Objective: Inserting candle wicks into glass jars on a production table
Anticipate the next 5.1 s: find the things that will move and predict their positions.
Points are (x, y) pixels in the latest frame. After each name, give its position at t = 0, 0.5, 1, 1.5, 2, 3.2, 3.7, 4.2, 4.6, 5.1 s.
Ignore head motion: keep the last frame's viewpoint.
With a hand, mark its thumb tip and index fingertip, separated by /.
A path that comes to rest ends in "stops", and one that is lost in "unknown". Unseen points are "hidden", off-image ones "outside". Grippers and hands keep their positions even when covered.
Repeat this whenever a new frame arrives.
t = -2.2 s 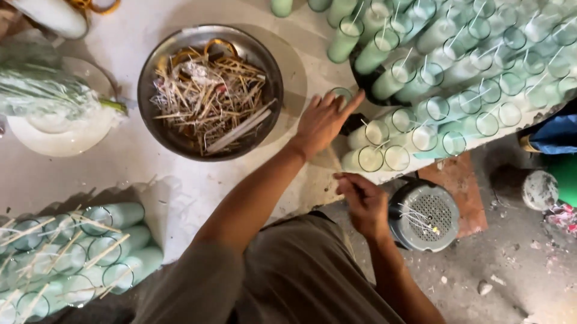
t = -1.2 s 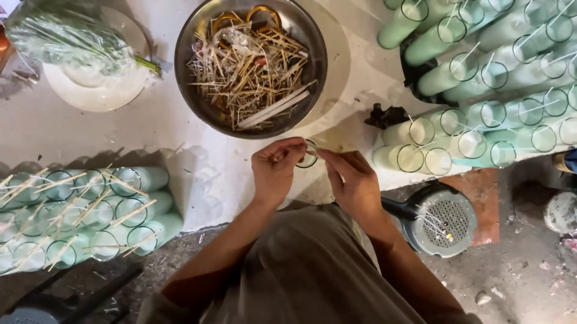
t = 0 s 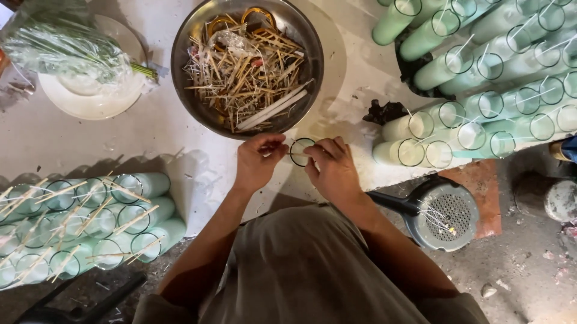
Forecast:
glass candle jar with wick: (303, 152) (303, 152) (303, 152) (249, 170) (164, 173) stops
glass candle jar with wick: (412, 126) (412, 126) (412, 126) (412, 126) (412, 126) (412, 126) (412, 126) (397, 117) (320, 147) (316, 146)
thin wooden stick: (299, 154) (299, 152) (300, 150) (248, 170) (160, 174) stops
thin wooden stick: hidden hidden hidden hidden hidden (269, 111) (360, 118) (422, 177) (365, 153) (330, 148)
left hand: (288, 149)/(286, 138) (289, 148)/(290, 146) (294, 147)/(289, 147) (233, 204)/(229, 207) (216, 230)/(213, 233) (251, 103)/(244, 102) (352, 112)/(361, 103) (384, 125)/(391, 125) (308, 158)/(316, 156) (312, 142)/(310, 139)
right hand: (312, 159)/(306, 154) (289, 142)/(289, 139) (304, 153)/(302, 147) (244, 189)/(228, 146) (166, 196)/(141, 150) (273, 119)/(270, 107) (367, 131)/(366, 124) (417, 193)/(422, 185) (381, 166)/(376, 160) (355, 157)/(345, 149)

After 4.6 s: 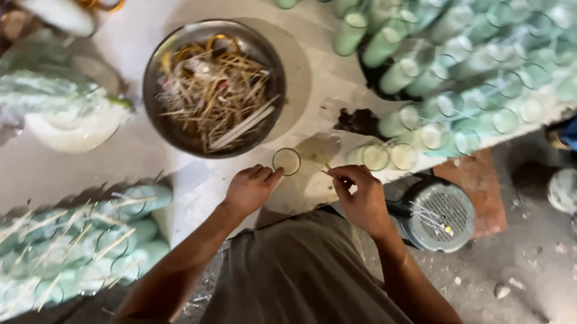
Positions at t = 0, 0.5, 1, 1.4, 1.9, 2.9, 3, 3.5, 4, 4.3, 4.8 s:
glass candle jar with wick: (286, 162) (283, 162) (283, 162) (283, 162) (283, 162) (250, 186) (219, 204) (152, 228) (143, 228) stops
thin wooden stick: (323, 166) (292, 164) (286, 161) (274, 157) (267, 150) (244, 188) (212, 207) (143, 230) (135, 228) stops
left hand: (273, 175)/(280, 172) (271, 160)/(269, 157) (273, 152)/(272, 148) (266, 157)/(265, 152) (266, 155)/(266, 153) (226, 216)/(221, 210) (215, 226)/(209, 224) (180, 232)/(186, 239) (185, 224)/(191, 230) (197, 213)/(201, 220) (218, 127)/(213, 125)
right hand: (338, 178)/(331, 172) (314, 170)/(303, 164) (304, 169)/(294, 164) (283, 166)/(274, 160) (260, 153)/(260, 147) (238, 208)/(229, 174) (210, 227)/(195, 190) (148, 248)/(128, 219) (194, 102)/(192, 102) (204, 108)/(203, 106) (217, 114)/(221, 108)

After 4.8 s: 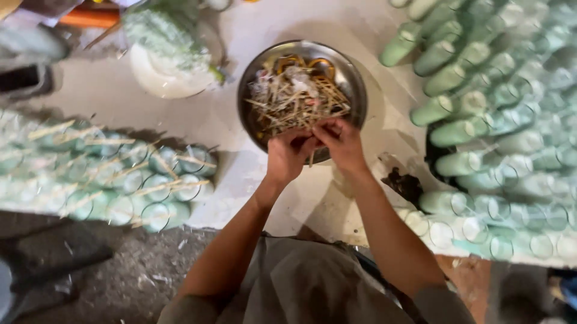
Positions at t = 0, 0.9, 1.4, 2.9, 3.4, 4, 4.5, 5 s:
glass candle jar with wick: (413, 222) (421, 224) (341, 200) (341, 200) (341, 200) (341, 200) (279, 209) (197, 219)
thin wooden stick: (313, 153) (411, 252) (378, 215) (344, 194) (337, 195) (340, 194) (277, 208) (191, 218)
left hand: (316, 138)/(311, 135) (394, 242)/(422, 229) (332, 215)/(330, 209) (337, 186)/(334, 185) (333, 190)/(334, 186) (334, 190)/(336, 187) (261, 225)/(251, 219) (216, 232)/(202, 238)
right hand: (315, 127)/(318, 123) (411, 263)/(406, 252) (388, 228)/(390, 217) (359, 208)/(352, 199) (342, 201)/(338, 192) (346, 200)/(344, 198) (270, 225)/(274, 185) (206, 223)/(206, 188)

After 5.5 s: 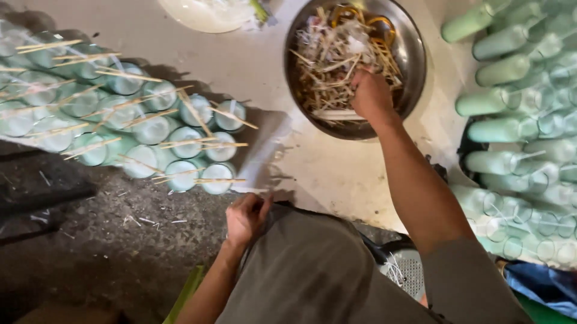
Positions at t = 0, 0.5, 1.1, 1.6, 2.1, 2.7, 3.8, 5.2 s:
glass candle jar with wick: (450, 227) (450, 227) (450, 227) (450, 227) (450, 227) (450, 227) (450, 227) (265, 138)
thin wooden stick: hidden (414, 149) (411, 196) (447, 253) (501, 255) (479, 243) (477, 230) (259, 139)
left hand: (271, 198)/(262, 206) (402, 172)/(395, 164) (409, 199)/(417, 199) (447, 247)/(453, 245) (508, 255)/(517, 251) (491, 236)/(491, 232) (471, 228)/(470, 223) (261, 214)/(252, 216)
right hand: (353, 99)/(355, 81) (395, 157)/(400, 145) (413, 200)/(405, 206) (453, 281)/(464, 278) (506, 268)/(511, 263) (484, 260)/(487, 253) (495, 242)/(496, 237) (272, 144)/(275, 150)

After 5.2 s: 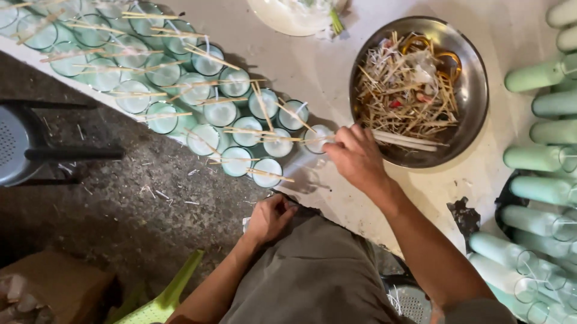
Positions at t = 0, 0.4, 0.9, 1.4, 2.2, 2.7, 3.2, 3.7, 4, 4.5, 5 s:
glass candle jar with wick: (505, 252) (505, 252) (505, 252) (505, 252) (505, 252) (442, 231) (502, 261) (463, 242) (455, 235) stops
thin wooden stick: hidden hidden hidden (451, 179) outside (530, 289) (518, 266) (520, 262) (506, 261) (479, 252) (462, 237)
left hand: (295, 212)/(286, 211) (301, 209)/(293, 207) (353, 206)/(346, 206) (462, 195)/(449, 185) (496, 253)/(505, 240) (440, 246)/(440, 243) (519, 260)/(521, 253) (459, 252)/(481, 244) (450, 250)/(466, 249) (469, 245)/(480, 237) (453, 231)/(458, 227)
right hand: (328, 146)/(330, 153) (388, 130)/(392, 129) (413, 125)/(414, 115) (456, 176)/(449, 178) outside (533, 310)/(537, 300) (524, 280)/(528, 270) (530, 275)/(529, 269) (516, 273)/(514, 268) (490, 264)/(489, 259) (465, 241)/(470, 234)

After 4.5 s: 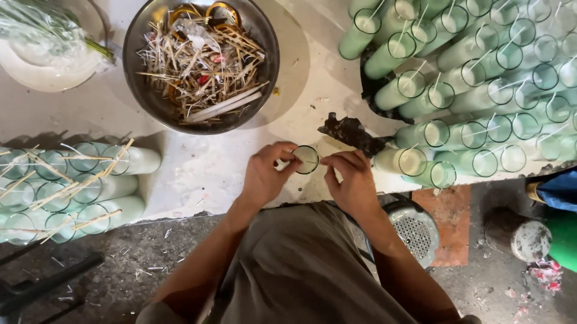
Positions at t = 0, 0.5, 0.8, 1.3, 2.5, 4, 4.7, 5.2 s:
glass candle jar with wick: (306, 159) (306, 159) (306, 159) (306, 159) (170, 186) (132, 188) stops
thin wooden stick: (316, 162) (301, 157) (298, 156) (298, 155) (158, 188) (119, 191) stops
left hand: (299, 163)/(297, 150) (291, 157)/(291, 151) (291, 157)/(292, 151) (291, 156)/(292, 147) (185, 196)/(178, 198) (193, 183)/(185, 191) (195, 79)/(189, 70) (219, 85)/(216, 82)
right hand: (330, 167)/(320, 164) (300, 160)/(295, 152) (300, 156)/(295, 150) (301, 158)/(297, 153) (163, 207)/(133, 165) (179, 86)/(180, 85) (198, 74)/(198, 61) (222, 95)/(213, 47)

